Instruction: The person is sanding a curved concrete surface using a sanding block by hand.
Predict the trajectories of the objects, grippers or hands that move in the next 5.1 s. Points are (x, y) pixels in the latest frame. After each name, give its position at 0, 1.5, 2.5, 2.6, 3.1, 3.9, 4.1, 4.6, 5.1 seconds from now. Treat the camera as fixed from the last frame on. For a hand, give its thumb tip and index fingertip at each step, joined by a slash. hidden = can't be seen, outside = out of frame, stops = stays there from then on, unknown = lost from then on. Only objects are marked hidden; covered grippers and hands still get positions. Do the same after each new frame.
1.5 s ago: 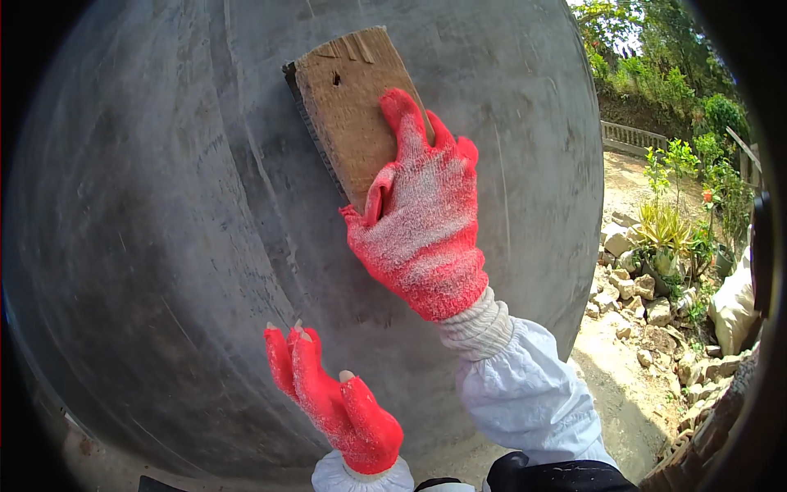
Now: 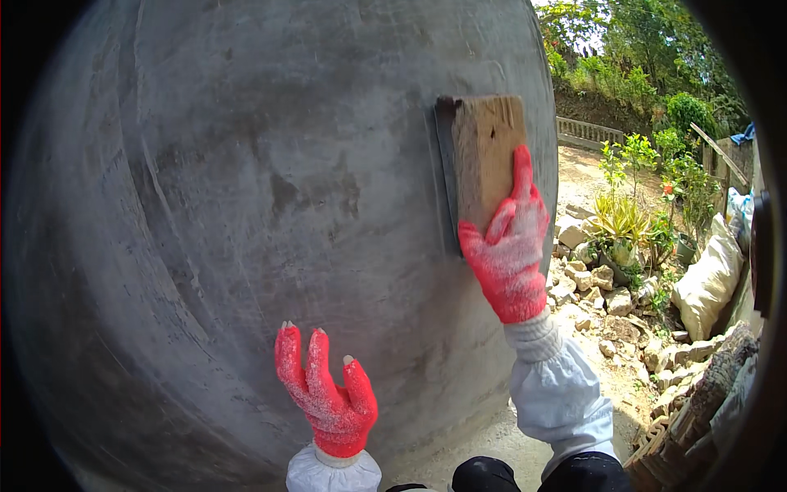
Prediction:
wooden sanding block: (482, 172) (540, 272) (576, 170) (543, 299) (546, 256) (527, 377) (524, 371) (518, 388) (547, 275)
left hand: (344, 364)/(314, 334) (335, 346)/(318, 321) (330, 346)/(311, 323) (326, 343)/(307, 318) (311, 347)/(296, 323) (318, 339)/(300, 311) (314, 339)/(296, 313) (318, 336)/(296, 309) (318, 344)/(309, 318)
right hand: (465, 227)/(517, 155) (525, 297)/(567, 248) (548, 171)/(583, 127) (532, 302)/(573, 263) (535, 261)/(580, 217) (507, 384)/(546, 360) (505, 383)/(546, 355) (502, 399)/(537, 374) (529, 291)/(567, 259)

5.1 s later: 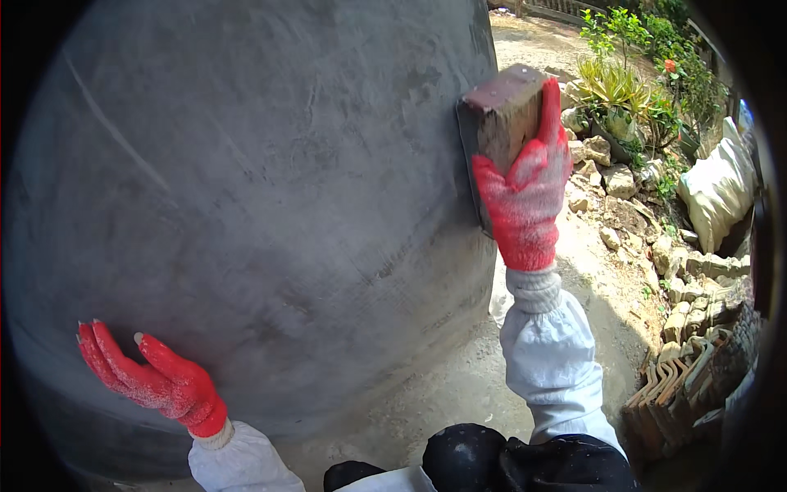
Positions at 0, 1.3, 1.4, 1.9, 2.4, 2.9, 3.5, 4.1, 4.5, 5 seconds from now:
wooden sanding block: (502, 141) (506, 209) (509, 246) (515, 101) (475, 111) (507, 250) (495, 297) (467, 279) outside outside
left hand: (129, 336)/(95, 317) (127, 338)/(93, 317) (124, 337)/(92, 314) (132, 331)/(97, 307) (145, 341)/(105, 322) (132, 343)/(98, 320) (124, 336)/(92, 308) (147, 331)/(106, 309) (163, 323)/(123, 304) (191, 355)/(151, 343)
right hand: (474, 170)/(535, 112) (485, 235)/(544, 178) (487, 265)/(543, 225) (488, 124)/(542, 58) (452, 146)/(517, 46) (487, 259)/(549, 225) (480, 305)/(528, 283) (444, 297)/(504, 256) unknown

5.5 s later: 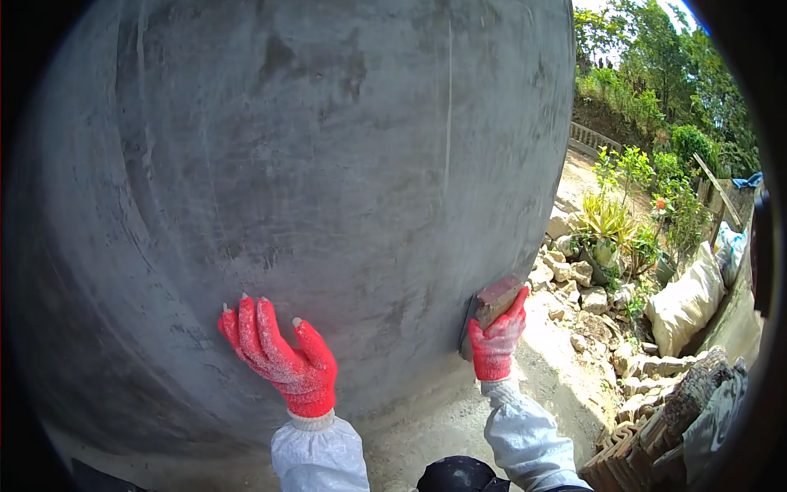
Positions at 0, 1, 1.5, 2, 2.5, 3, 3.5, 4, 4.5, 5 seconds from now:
wooden sanding block: (491, 314) (478, 333) (506, 212) (468, 161) (449, 328) (453, 230) (467, 212) (485, 85) (499, 156) (440, 376)
left hand: (289, 323)/(258, 298) (279, 320)/(251, 293) (286, 323)/(258, 299) (283, 323)/(254, 296) (276, 326)/(244, 297) (271, 329)/(240, 299) (271, 332)/(242, 302) (272, 333)/(244, 302) (271, 331)/(245, 307) (266, 321)/(240, 293)
right hand: (471, 323)/(526, 290) (457, 340)/(511, 317) (474, 233)/(542, 184) (451, 180)/(511, 108) (423, 353)/(470, 317) (428, 242)/(483, 181) (443, 224)/(508, 161) (465, 64)/(525, 25) (482, 152)/(542, 95) (416, 393)/(463, 363)

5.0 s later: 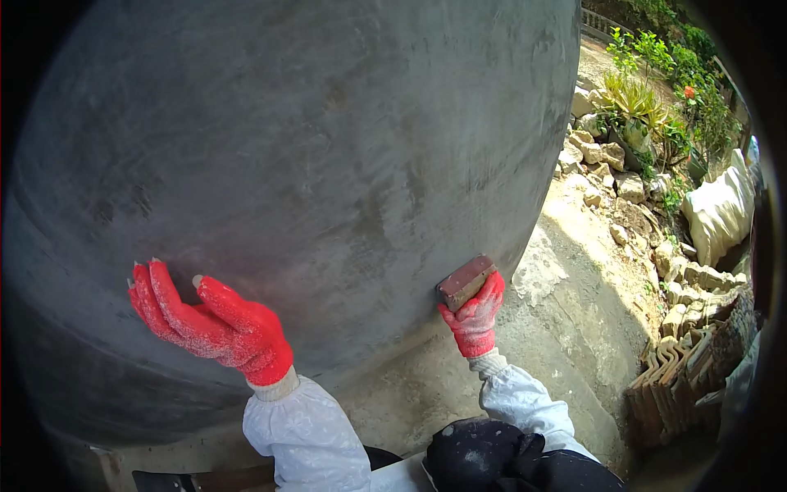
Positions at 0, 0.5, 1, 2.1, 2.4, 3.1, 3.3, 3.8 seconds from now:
wooden sanding block: (466, 284) (457, 309) (437, 212) hidden (435, 307) (416, 331) (350, 188) (305, 151)
left hand: (194, 279)/(154, 257) (192, 279)/(149, 257) (221, 281)/(177, 265) (201, 297)/(163, 277) (194, 305)/(155, 288) (188, 311)/(149, 295) (191, 318)/(155, 307) (366, 311)/(335, 291)
right hand: (442, 306)/(492, 266) (431, 330)/(474, 297) (400, 248)/(447, 201) unknown

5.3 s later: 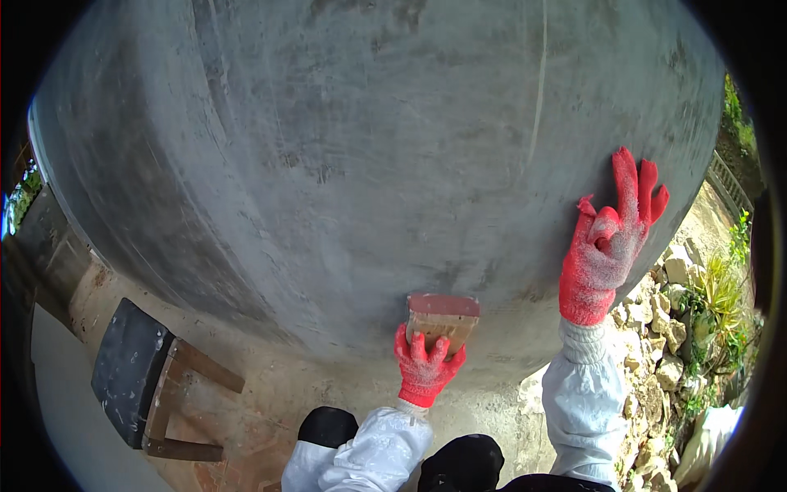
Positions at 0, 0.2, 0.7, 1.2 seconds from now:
wooden sanding block: (441, 323) (440, 341) (438, 356) (381, 299)
left hand: (458, 343)/(446, 335) (459, 357)/(445, 349) (450, 370)/(439, 361) (413, 319)/(377, 304)
right hand: (600, 204)/(596, 216) (604, 210)/(591, 213) (601, 203)/(593, 198) (605, 220)/(605, 169)

